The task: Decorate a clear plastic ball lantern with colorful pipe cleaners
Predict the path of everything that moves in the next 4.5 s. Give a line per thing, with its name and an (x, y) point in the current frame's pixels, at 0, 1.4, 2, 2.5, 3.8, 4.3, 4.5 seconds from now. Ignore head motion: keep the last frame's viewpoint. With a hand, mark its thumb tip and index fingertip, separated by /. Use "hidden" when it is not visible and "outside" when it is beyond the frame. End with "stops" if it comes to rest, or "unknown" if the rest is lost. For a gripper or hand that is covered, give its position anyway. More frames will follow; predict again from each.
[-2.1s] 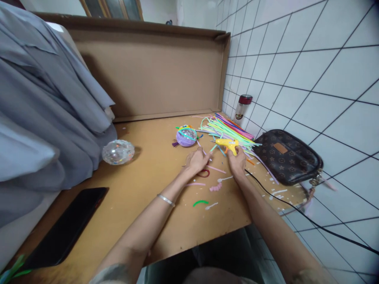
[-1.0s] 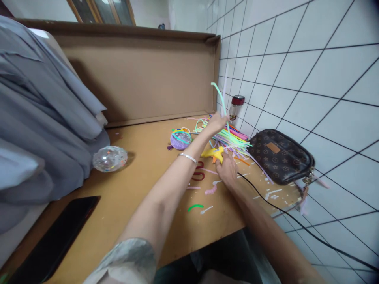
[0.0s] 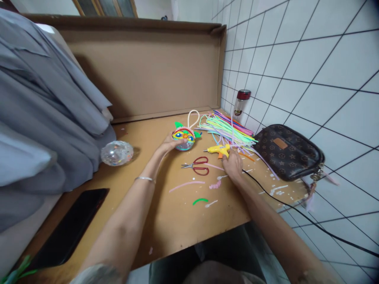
decorated ball lantern with green ears and loop handle: (184, 140) (160, 138) (165, 143) (171, 146) (178, 148) (181, 147) (182, 147)
left hand: (188, 141)/(180, 130) (159, 141)/(160, 135) (160, 148)/(160, 139) (166, 152)/(163, 140) (181, 157)/(172, 141) (184, 158)/(174, 140) (185, 159)/(174, 140)
right hand: (226, 155)/(228, 150) (181, 141)/(180, 139) (186, 143)/(180, 142) (183, 147)/(183, 147) (184, 154)/(187, 145) (185, 151)/(189, 142) (186, 151)/(189, 142)

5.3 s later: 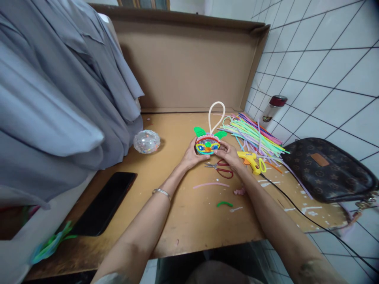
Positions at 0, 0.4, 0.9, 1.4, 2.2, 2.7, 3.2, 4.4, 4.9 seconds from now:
left hand: (208, 157)/(199, 136) (207, 154)/(200, 137) (209, 152)/(200, 136) (208, 154)/(199, 135) (198, 146)/(193, 135) (187, 141)/(189, 149) (190, 144)/(192, 151) (193, 151)/(194, 156) (189, 148)/(190, 148)
right hand: (212, 151)/(214, 142) (209, 151)/(214, 143) (210, 150)/(215, 143) (216, 145)/(215, 143) (222, 140)/(219, 142) (233, 141)/(228, 149) (217, 158)/(218, 166) (222, 160)/(215, 157) (222, 156)/(217, 154)

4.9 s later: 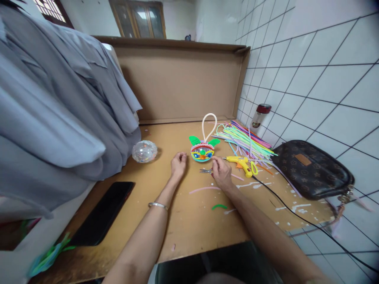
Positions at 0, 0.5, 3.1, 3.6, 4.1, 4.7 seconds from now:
left hand: (185, 155)/(186, 155) (184, 155)/(185, 154) (186, 156)/(189, 155) (179, 153)/(173, 144) (178, 152)/(181, 150) (179, 152)/(182, 150)

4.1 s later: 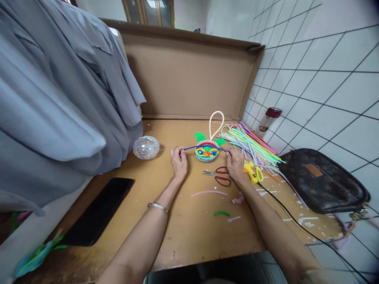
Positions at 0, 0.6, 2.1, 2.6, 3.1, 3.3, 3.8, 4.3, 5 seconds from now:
blue pipe cleaner: (204, 145) (207, 145) (210, 150) (209, 159) (209, 160) (209, 159) (210, 156) (189, 149) (183, 150)
left hand: (182, 151)/(185, 149) (183, 151)/(185, 149) (198, 158)/(201, 156) (204, 163)/(202, 152) (207, 164)/(208, 163) (206, 162)/(207, 163) (204, 161)/(205, 159) (187, 149)/(188, 157) (180, 148)/(181, 155)
right hand: (228, 152)/(223, 153) (228, 153)/(223, 153) (225, 162)/(220, 158) (226, 160)/(220, 157) (227, 160)/(222, 158) (232, 157)/(228, 158) (240, 156)/(236, 156) (216, 164)/(214, 167) (197, 183)/(200, 184)

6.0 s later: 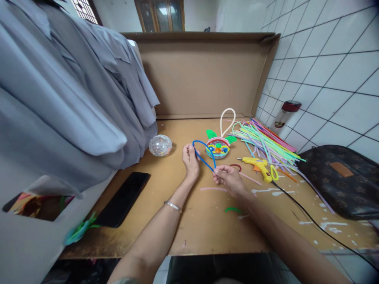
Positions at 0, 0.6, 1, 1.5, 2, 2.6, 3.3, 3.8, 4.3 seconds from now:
blue pipe cleaner: (194, 142) (222, 131) (213, 134) (211, 135) (207, 136) (214, 131) (210, 133) (183, 135) (183, 134)
left hand: (192, 145)/(195, 148) (225, 159)/(224, 163) (221, 156)/(217, 165) (221, 155)/(217, 165) (221, 157)/(219, 165) (225, 160)/(222, 166) (224, 158)/(221, 164) (202, 148)/(201, 155) (201, 151)/(199, 156)
right hand: (212, 170)/(216, 172) (223, 162)/(224, 165) (223, 163)/(221, 166) (219, 165)/(220, 167) (223, 164)/(222, 167) (224, 161)/(225, 166) (223, 161)/(224, 167) (235, 154)/(232, 155) (227, 152)/(223, 150)

